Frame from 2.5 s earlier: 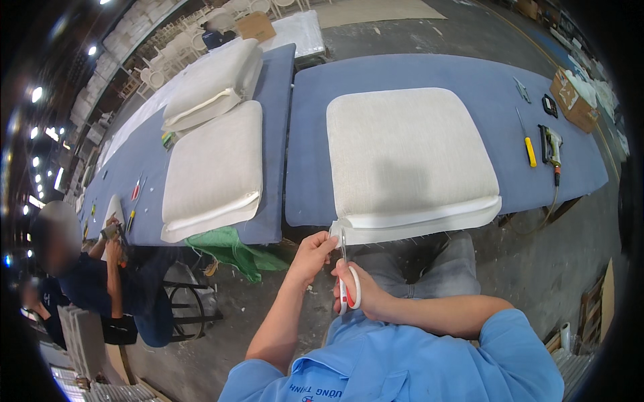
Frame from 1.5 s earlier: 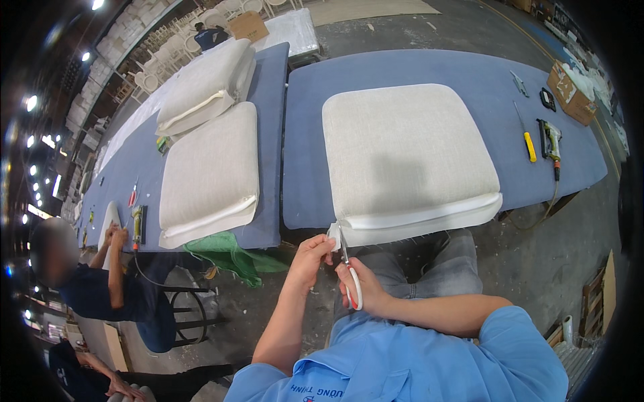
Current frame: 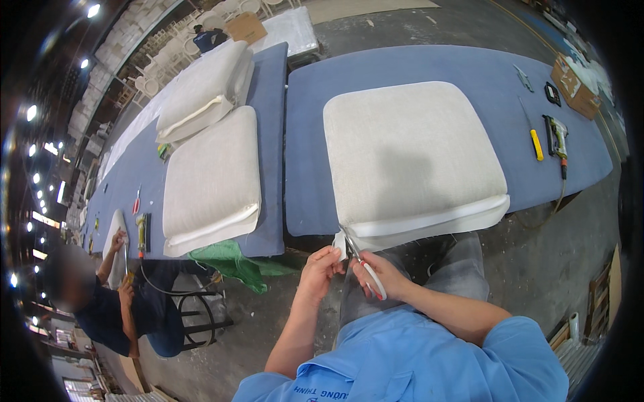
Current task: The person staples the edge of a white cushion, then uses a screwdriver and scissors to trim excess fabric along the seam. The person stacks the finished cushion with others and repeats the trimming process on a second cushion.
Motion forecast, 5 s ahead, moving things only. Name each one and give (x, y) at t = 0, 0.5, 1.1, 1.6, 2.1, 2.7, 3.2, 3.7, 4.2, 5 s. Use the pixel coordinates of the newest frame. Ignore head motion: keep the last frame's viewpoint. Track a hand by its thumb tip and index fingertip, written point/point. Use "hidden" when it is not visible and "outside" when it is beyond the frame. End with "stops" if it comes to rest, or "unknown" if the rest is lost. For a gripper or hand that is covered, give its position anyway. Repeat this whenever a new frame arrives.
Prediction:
red and white scissors: (362, 263) (359, 261) (354, 268) (424, 270) (464, 269) (505, 199) (480, 232) (473, 233) (472, 234) (489, 264)
white seat cushion: (413, 160) (413, 160) (413, 160) (413, 160) (413, 160) (412, 160) (408, 156) (417, 153) (421, 151) (399, 154)
white fabric scrap: (340, 245) (339, 246) (331, 254) (229, 281) hidden hidden hidden hidden hidden hidden
left hand: (336, 249)/(340, 256) (337, 250)/(341, 255) (331, 259)/(334, 266) (231, 277)/(239, 277) (249, 290)/(253, 294) (332, 204)/(333, 216) (383, 225)/(385, 223) (450, 209)/(455, 218) (454, 218)/(458, 225) (449, 234)/(450, 244)
right hand: (352, 265)/(352, 269) (349, 261)/(351, 268) (345, 278)/(348, 278) (413, 287)/(413, 273) (450, 270)/(459, 252) (492, 206)/(497, 192) (467, 233)/(475, 221) (464, 234)/(470, 223) (464, 235)/(468, 224) (483, 276)/(477, 259)

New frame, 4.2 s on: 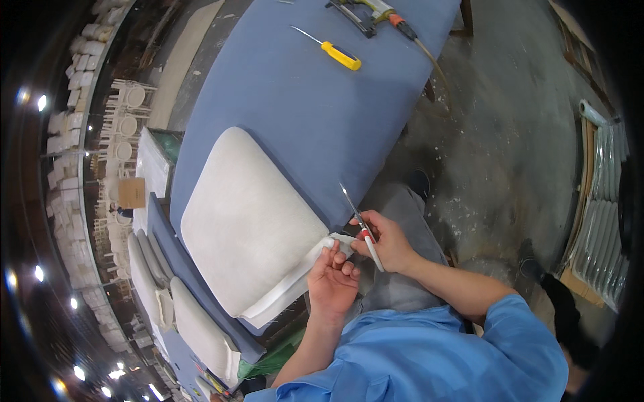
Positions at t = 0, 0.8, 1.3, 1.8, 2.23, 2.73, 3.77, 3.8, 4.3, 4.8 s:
red and white scissors: (364, 230) (395, 258) (390, 250) (384, 243) (389, 238) (376, 269) (359, 270) (358, 270) (348, 267) (344, 266)
white seat cushion: (252, 225) (251, 234) (251, 239) (253, 240) (258, 234) (258, 247) (256, 251) (256, 251) (254, 252) (258, 245)
left hand: (325, 247)/(334, 248) (336, 260)/(345, 267) (336, 262)/(343, 267) (342, 268)/(350, 275) (338, 265)/(347, 250) (329, 294)/(336, 282) (335, 292)/(339, 287) (336, 292)/(339, 287) (340, 292)/(344, 290) (346, 284)/(351, 278)
right hand: (353, 245)/(353, 225) (395, 277)/(381, 260) (392, 268)/(389, 258) (389, 262)/(391, 252) (399, 256)/(394, 247) (382, 288)/(385, 274) (363, 291)/(373, 272) (362, 292)/(372, 272) (353, 292)/(365, 265) (353, 289)/(356, 257)

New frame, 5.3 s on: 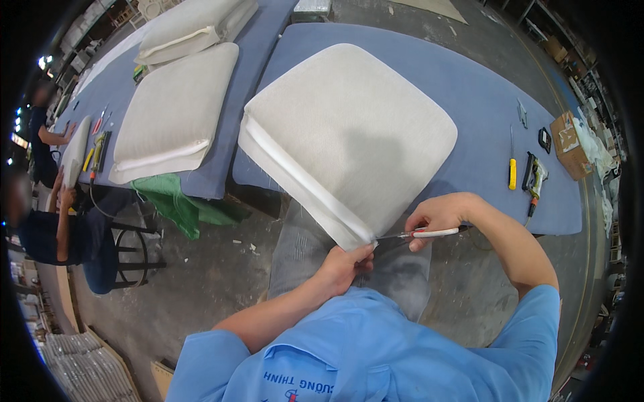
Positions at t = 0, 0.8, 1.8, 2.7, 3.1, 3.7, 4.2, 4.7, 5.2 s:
red and white scissors: (413, 235) (407, 277) (394, 277) (393, 275) (388, 276) (403, 278) (411, 279) (415, 257) (404, 245)
left hand: (370, 246)/(369, 246) (374, 234)/(369, 241) (371, 230)/(367, 234) (371, 229)/(367, 233) (370, 231)/(367, 235) (367, 231)/(371, 239) (369, 232)/(368, 241) (367, 236)/(367, 243) (374, 246)/(375, 251)
right hand: (412, 254)/(417, 241) (407, 285)/(397, 283) (386, 278)/(383, 283) (386, 276)/(380, 284) (389, 270)/(376, 283) (399, 282)/(392, 286) (408, 284)/(399, 287) (408, 264)/(408, 270) (399, 256)/(397, 260)

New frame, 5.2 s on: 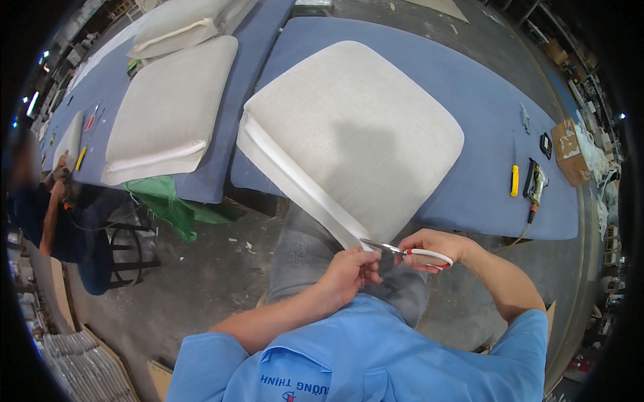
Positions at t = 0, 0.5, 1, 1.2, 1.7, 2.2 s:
red and white scissors: (406, 252) (406, 264) (427, 267) (440, 246) (432, 260) (430, 262)
white fabric scrap: (368, 247) (232, 242) hidden hidden hidden hidden
left hand: (376, 252)/(377, 256) (242, 242)/(244, 242) (165, 217)/(164, 209) (253, 225)/(260, 221) (321, 193)/(323, 192) (363, 248)/(371, 251)
right hand: (402, 264)/(399, 267) (409, 280)/(401, 274) (418, 278)/(413, 263) (428, 248)/(429, 236) (419, 266)/(420, 252) (428, 278)/(420, 268)

